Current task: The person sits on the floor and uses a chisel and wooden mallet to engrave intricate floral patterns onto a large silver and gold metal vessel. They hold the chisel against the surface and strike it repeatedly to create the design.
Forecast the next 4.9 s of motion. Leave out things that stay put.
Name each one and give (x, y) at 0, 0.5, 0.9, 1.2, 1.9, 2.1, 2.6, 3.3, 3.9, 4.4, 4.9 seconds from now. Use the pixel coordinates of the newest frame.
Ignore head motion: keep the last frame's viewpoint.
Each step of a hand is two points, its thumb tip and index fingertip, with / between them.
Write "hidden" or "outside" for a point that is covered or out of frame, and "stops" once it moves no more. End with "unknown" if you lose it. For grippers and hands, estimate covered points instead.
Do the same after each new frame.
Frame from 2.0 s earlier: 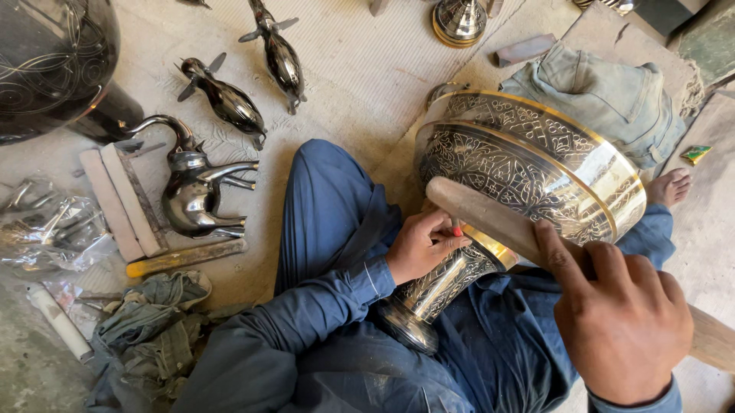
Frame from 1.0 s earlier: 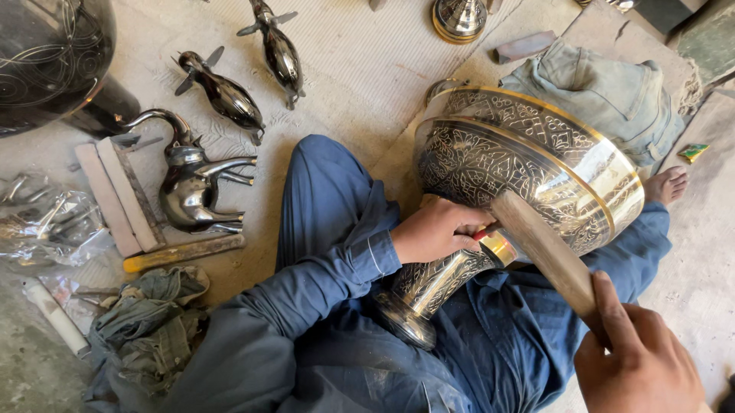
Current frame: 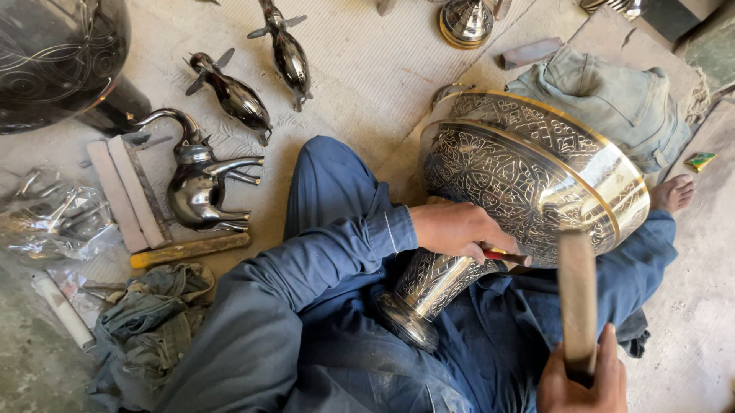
wooden stick mallet: (579, 327) (589, 314) (579, 250) (573, 244) (572, 254) (575, 258) (601, 263) (576, 279) (581, 250) (574, 261) (590, 265)
small red-banded chisel: (496, 255) (491, 243) (464, 225) (451, 219) (460, 223) (461, 224) (478, 236) (485, 241) (468, 228) (463, 230) (471, 233)
left hand: (479, 268)/(524, 252) (479, 257)/(501, 237) (472, 242)/(469, 226) (464, 231)/(449, 220) (469, 238)/(459, 226) (471, 239)/(463, 225) (474, 251)/(480, 228) (483, 257)/(504, 227) (474, 245)/(481, 215) (471, 248)/(467, 232) (476, 248)/(480, 220)
right hand: (567, 351)/(604, 332) (581, 336)/(611, 305) (602, 265)/(583, 224) (591, 250)/(557, 206) (591, 254)/(554, 209) (597, 259)/(561, 216) (628, 299)/(618, 252) (598, 309)/(598, 269) (599, 271)/(578, 233) (594, 269)/(562, 223) (615, 278)/(593, 237)

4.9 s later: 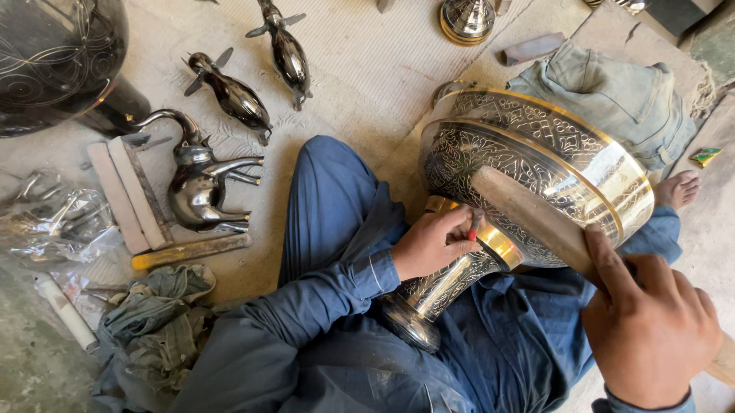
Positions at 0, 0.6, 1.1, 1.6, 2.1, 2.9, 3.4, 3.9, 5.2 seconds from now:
wooden stick mallet: (594, 264) (598, 288) (572, 318) (567, 317) (591, 279) (593, 273) (597, 287) (602, 287) (602, 294)
small red-banded chisel: (473, 232) (486, 237) (500, 251) (500, 255) (473, 231) (473, 230) (484, 233) (489, 233) (485, 240)
left hand: (478, 247)/(482, 219) (482, 255)/(500, 220) (491, 268)/(519, 244) (487, 269)/(517, 249) (476, 245)/(481, 222) (477, 244)/(483, 215) (483, 248)/(495, 214) (486, 249)/(500, 218) (481, 258)/(500, 222)
right hand: (618, 277)/(596, 236) (617, 322)/(619, 280) (576, 352)/(600, 318) (565, 352)/(589, 320) (598, 305)/(607, 268) (617, 294)/(608, 261) (609, 325)/(621, 283) (607, 317)/(619, 276) (609, 322)/(622, 278)

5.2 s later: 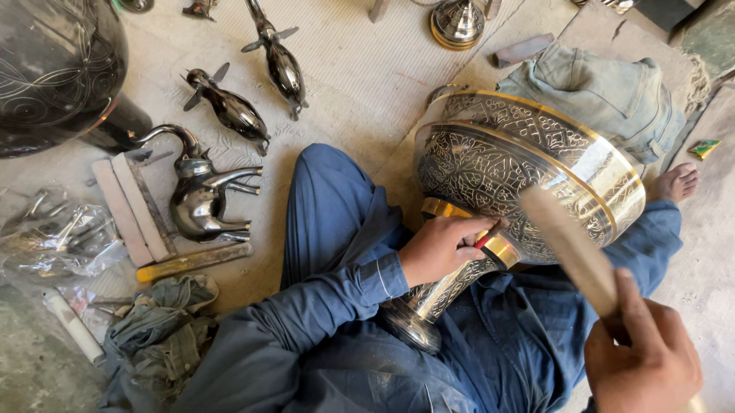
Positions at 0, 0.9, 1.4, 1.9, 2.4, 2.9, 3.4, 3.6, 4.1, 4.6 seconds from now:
wooden stick mallet: (601, 289) (581, 344) (582, 350) (595, 293) (574, 281) (584, 271) (590, 283) (602, 273) (588, 282) (584, 280)
small red-banded chisel: (483, 240) (502, 269) (501, 271) (482, 241) (458, 241) (469, 237) (474, 235) (476, 243) (479, 241) (469, 243)
left hand: (480, 258)/(497, 222) (485, 282)/(523, 266) (479, 283)/(515, 272) (478, 257)/(495, 226) (468, 256)/(459, 240) (473, 253)/(479, 220) (475, 253)/(478, 221) (476, 259)/(481, 229) (478, 259)/(486, 225) (472, 257)/(472, 235)
right hand: (610, 318)/(620, 273) (565, 370)/(569, 359) (564, 374)/(572, 362) (597, 324)/(606, 282) (595, 288)/(565, 243) (605, 295)/(589, 249) (620, 305)/(600, 261) (626, 310)/(616, 267) (605, 307)/(592, 260) (600, 289)/(582, 248)

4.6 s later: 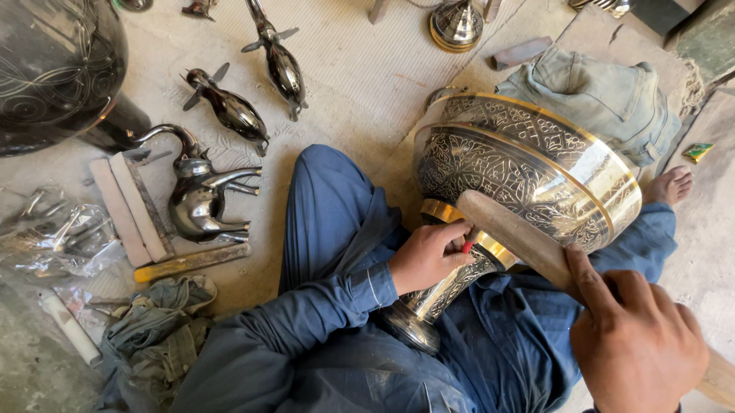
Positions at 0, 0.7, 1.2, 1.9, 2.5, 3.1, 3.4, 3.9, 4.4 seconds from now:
wooden stick mallet: (582, 281) (577, 283) (577, 291) (510, 301) (571, 279) (526, 333) (542, 355) (555, 357) (564, 373)
small red-banded chisel: (467, 244) (467, 247) (467, 254) (408, 244) (422, 224) (421, 214) (421, 219) (426, 220) (427, 245)
large engraved silver and gold vessel: (510, 203) (510, 203) (510, 203) (505, 206) (519, 184) (532, 173) (531, 174) (533, 175) (539, 192)
left hand: (471, 258)/(471, 236) (471, 263)/(466, 246) (470, 267)/(476, 242) (418, 247)/(423, 248) (424, 236)/(433, 239) (423, 224)/(431, 233) (423, 229)/(429, 237) (425, 232)/(435, 241) (429, 256)/(432, 266)
right hand: (597, 289)/(580, 249) (601, 296)/(580, 251) (597, 304)/(584, 267) (478, 314)/(490, 292) (529, 295)/(536, 276) (474, 350)/(484, 333) (477, 365)/(488, 346) (489, 363)/(499, 349) (487, 350)/(503, 332)

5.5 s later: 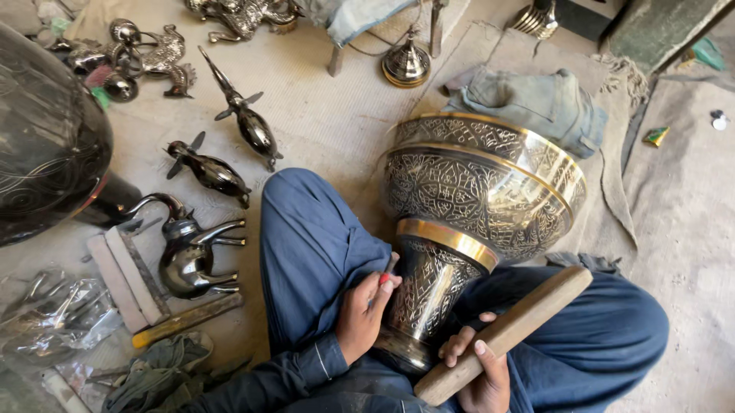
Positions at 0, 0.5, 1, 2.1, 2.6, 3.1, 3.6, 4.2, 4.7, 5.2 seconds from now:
wooden stick mallet: (504, 335) (501, 333) (571, 284) (531, 252) (523, 266) (508, 278) (556, 253) (515, 262) (516, 267) (549, 252)
small red-banded chisel: (386, 275) (371, 259) (418, 252) (429, 252) (426, 261) (425, 257) (424, 253) hidden hidden (421, 261)
left hand: (388, 284)/(396, 282) (382, 261)/(387, 263) (434, 266)/(421, 244) (443, 262)/(429, 255) (441, 267)/(428, 257) (435, 276)/(431, 265) (439, 264)/(427, 254) (437, 268)/(431, 253) (436, 267)/(428, 257) (440, 267)/(421, 257)
right hand: (480, 346)/(483, 315) (475, 351)/(479, 313) (532, 324)/(552, 304) (541, 258)/(494, 214) (526, 276)/(480, 232) (519, 282)/(470, 244) (574, 260)/(528, 219) (525, 276)/(473, 226) (515, 270)/(476, 233) (543, 251)/(501, 211)

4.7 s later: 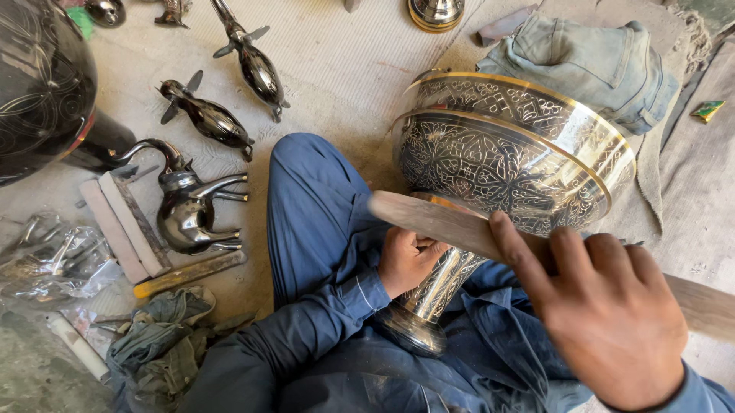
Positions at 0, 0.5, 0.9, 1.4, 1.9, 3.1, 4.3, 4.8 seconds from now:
wooden stick mallet: (549, 258) (588, 243) (556, 266) (598, 294) (584, 335) (585, 267) (551, 279) (543, 318)
small red-banded chisel: hidden (434, 232) (452, 230) (476, 227) (502, 251) (454, 221) (431, 204) (498, 248)
left hand: (449, 240)/(442, 229) (454, 241)/(435, 229) (448, 242)/(444, 229) (479, 245)/(476, 224) (485, 263)/(516, 250) (463, 235)/(460, 215) (450, 216)/(437, 197) (483, 266)/(526, 246)
right hand: (547, 261)/(508, 216) (581, 241)/(539, 193) (566, 268)/(524, 217) (622, 325)/(617, 268) (577, 353)/(612, 327) (599, 280)/(596, 237) (546, 294)/(566, 245) (517, 344)/(562, 316)

